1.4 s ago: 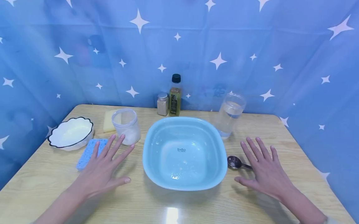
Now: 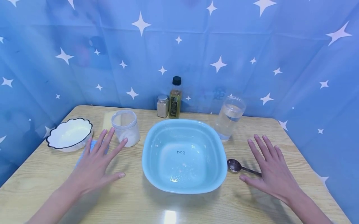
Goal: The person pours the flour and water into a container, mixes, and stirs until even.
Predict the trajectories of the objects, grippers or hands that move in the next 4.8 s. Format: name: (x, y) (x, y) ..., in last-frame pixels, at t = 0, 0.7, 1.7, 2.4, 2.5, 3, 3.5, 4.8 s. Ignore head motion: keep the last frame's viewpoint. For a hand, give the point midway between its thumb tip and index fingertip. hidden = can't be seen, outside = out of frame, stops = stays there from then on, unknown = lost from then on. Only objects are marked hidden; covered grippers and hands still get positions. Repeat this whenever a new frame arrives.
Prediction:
short clear plastic flour jar: (126, 129) (126, 129) (126, 129) (126, 128) (126, 128) (126, 128) (127, 123) (166, 133)
left hand: (130, 158) (99, 123) (106, 117) (123, 126) (124, 126) (130, 127) (131, 124) (167, 135)
right hand: (250, 159) (236, 159) (224, 153) (223, 150) (223, 149) (222, 148) stops

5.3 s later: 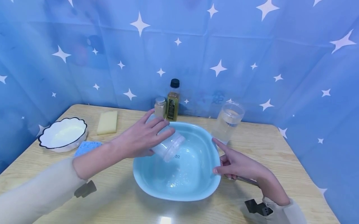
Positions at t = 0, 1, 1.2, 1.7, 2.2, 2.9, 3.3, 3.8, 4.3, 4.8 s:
short clear plastic flour jar: (165, 141) (168, 141) (169, 141) (173, 140) (176, 139) (173, 139) (175, 141) (176, 141) (178, 148) (176, 150)
left hand: (168, 142) (172, 145) (172, 146) (177, 138) (179, 140) (184, 144) (185, 150) (186, 150) (187, 155) (184, 155)

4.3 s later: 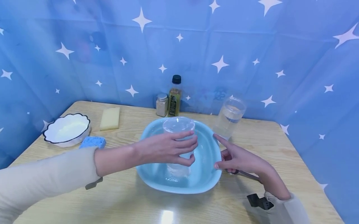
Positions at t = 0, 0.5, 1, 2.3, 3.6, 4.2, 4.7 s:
short clear plastic flour jar: (179, 143) (178, 145) (175, 138) (134, 107) (120, 132) stops
left hand: (188, 150) (186, 150) (183, 148) (136, 106) (122, 130) (123, 132) (117, 136)

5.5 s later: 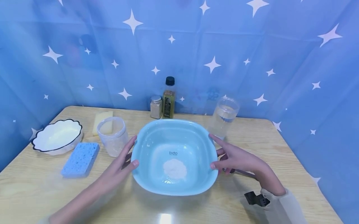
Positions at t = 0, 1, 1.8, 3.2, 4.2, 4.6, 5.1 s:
tall clear water jar: (223, 118) (223, 118) (223, 118) (226, 119) (234, 118) (230, 138) (230, 152)
right hand: (215, 149) (217, 148) (244, 115) (229, 111) (237, 116) (233, 132) (231, 148)

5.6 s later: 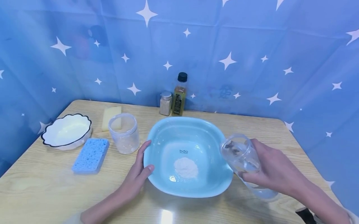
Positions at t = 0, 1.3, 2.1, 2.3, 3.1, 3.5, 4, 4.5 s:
tall clear water jar: (250, 167) (254, 171) (256, 175) (257, 175) (257, 176) (253, 172) (271, 139) (267, 122)
right hand: (248, 162) (250, 165) (252, 168) (252, 168) (252, 168) (248, 162) (275, 131) (272, 115)

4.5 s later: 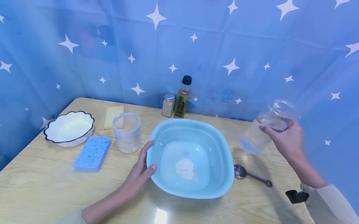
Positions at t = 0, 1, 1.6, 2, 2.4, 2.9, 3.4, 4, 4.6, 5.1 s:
tall clear water jar: (268, 127) (252, 126) (247, 126) stops
metal spoon: (250, 175) (250, 175) (250, 175) (250, 175) (250, 175) (250, 174) (250, 173) (264, 163) (236, 147) (205, 153)
right hand: (273, 120) (260, 119) (253, 122) (270, 129) (259, 169) (257, 178) (257, 178) (270, 169) (245, 154) (217, 158)

